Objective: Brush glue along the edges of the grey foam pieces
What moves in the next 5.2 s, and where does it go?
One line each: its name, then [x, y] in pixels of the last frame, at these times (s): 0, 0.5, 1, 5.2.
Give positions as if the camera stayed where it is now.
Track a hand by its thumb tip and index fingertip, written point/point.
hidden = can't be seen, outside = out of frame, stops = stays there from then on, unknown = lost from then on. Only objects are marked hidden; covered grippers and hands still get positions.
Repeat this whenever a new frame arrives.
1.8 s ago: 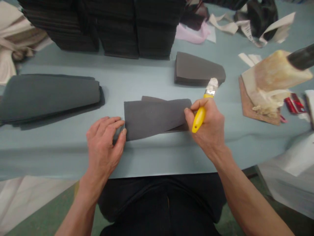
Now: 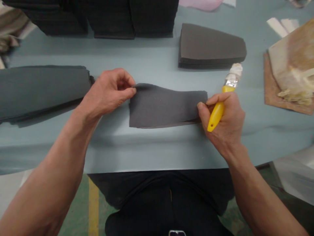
yellow-handled glue brush: [225, 97] [227, 103] stops
left hand: [136, 92]/[132, 90] [140, 91]/[138, 81] [143, 93]/[140, 83] [144, 95]/[143, 89]
right hand: [198, 105]/[209, 104] [204, 108]/[214, 109] [205, 109]/[215, 111] [207, 113]/[211, 112]

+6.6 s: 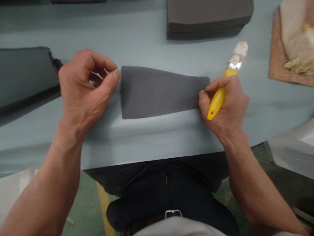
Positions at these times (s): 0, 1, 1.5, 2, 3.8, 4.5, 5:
yellow-handled glue brush: [227, 81] [231, 76] [226, 72] [227, 71] [223, 78] [232, 73] [251, 69]
dark blue-grey tapered fabric piece: [162, 93] [154, 89] [150, 91] [155, 90] [156, 92] stops
left hand: [114, 73]/[115, 74] [155, 102]/[155, 94] [153, 101]/[155, 93] unknown
right hand: [202, 93]/[207, 92] [205, 90]/[212, 86] [202, 88]/[210, 83] [203, 87]/[210, 83] [209, 78]/[211, 79] [211, 78]/[215, 72] [228, 75]/[231, 68]

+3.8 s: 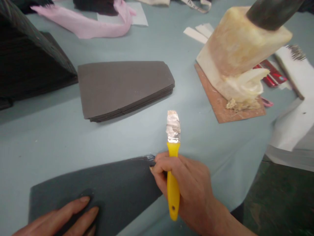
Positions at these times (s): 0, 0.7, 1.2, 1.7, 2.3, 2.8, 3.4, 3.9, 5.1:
yellow-handled glue brush: [173, 164] [180, 156] [195, 158] [251, 148] [255, 57] [159, 73] [102, 81] hidden hidden
right hand: [158, 165]/[157, 176] [161, 162]/[161, 162] [175, 162]/[174, 163] [227, 147]/[205, 135] unknown

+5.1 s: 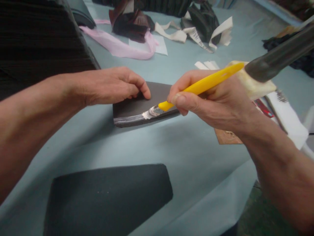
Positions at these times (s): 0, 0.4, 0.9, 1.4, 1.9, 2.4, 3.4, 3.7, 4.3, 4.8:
yellow-handled glue brush: [191, 91] [215, 83] [236, 80] [282, 28] [163, 37] [133, 48] [156, 56] [168, 57] [192, 64] [206, 67]
left hand: [135, 93]/[146, 98] [136, 91]/[147, 99] [139, 90]/[146, 100] [144, 94]/[150, 102] [144, 95]/[153, 99] [148, 106]/[151, 109] [149, 105]/[153, 103] [148, 103]/[154, 99] [151, 100]/[154, 97] [152, 100]/[152, 97]
right hand: [169, 98]/[173, 109] [195, 90]/[194, 98] [221, 86]/[214, 90] outside/[238, 57] [155, 25]/[160, 45] [123, 47]/[126, 53] [148, 57]/[146, 62] [162, 57]/[158, 64] [185, 62]/[180, 71] [198, 67]/[192, 73]

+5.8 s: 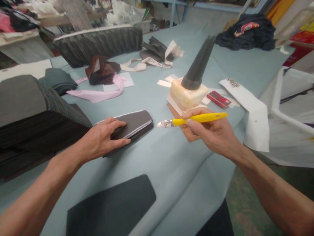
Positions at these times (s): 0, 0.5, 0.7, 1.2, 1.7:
yellow-handled glue brush: [191, 120] [244, 154] [272, 174] hidden hidden
grey tapered foam piece: [125, 127] [123, 124] [105, 116] outside outside
left hand: [128, 138]/[126, 126] [116, 135]/[117, 135] [92, 136]/[93, 136] unknown
right hand: [183, 121]/[181, 121] [235, 154]/[227, 152] [244, 171]/[243, 173] unknown

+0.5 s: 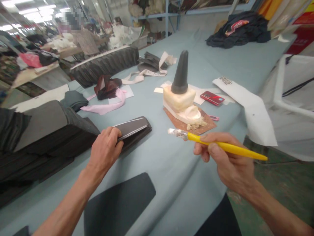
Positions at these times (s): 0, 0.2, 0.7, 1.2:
yellow-handled glue brush: [213, 144] [231, 157] hidden hidden
grey tapered foam piece: [125, 130] [109, 125] [83, 220] outside
left hand: [119, 139]/[120, 139] [100, 141]/[101, 141] outside outside
right hand: [208, 145]/[201, 144] [214, 158]/[209, 158] unknown

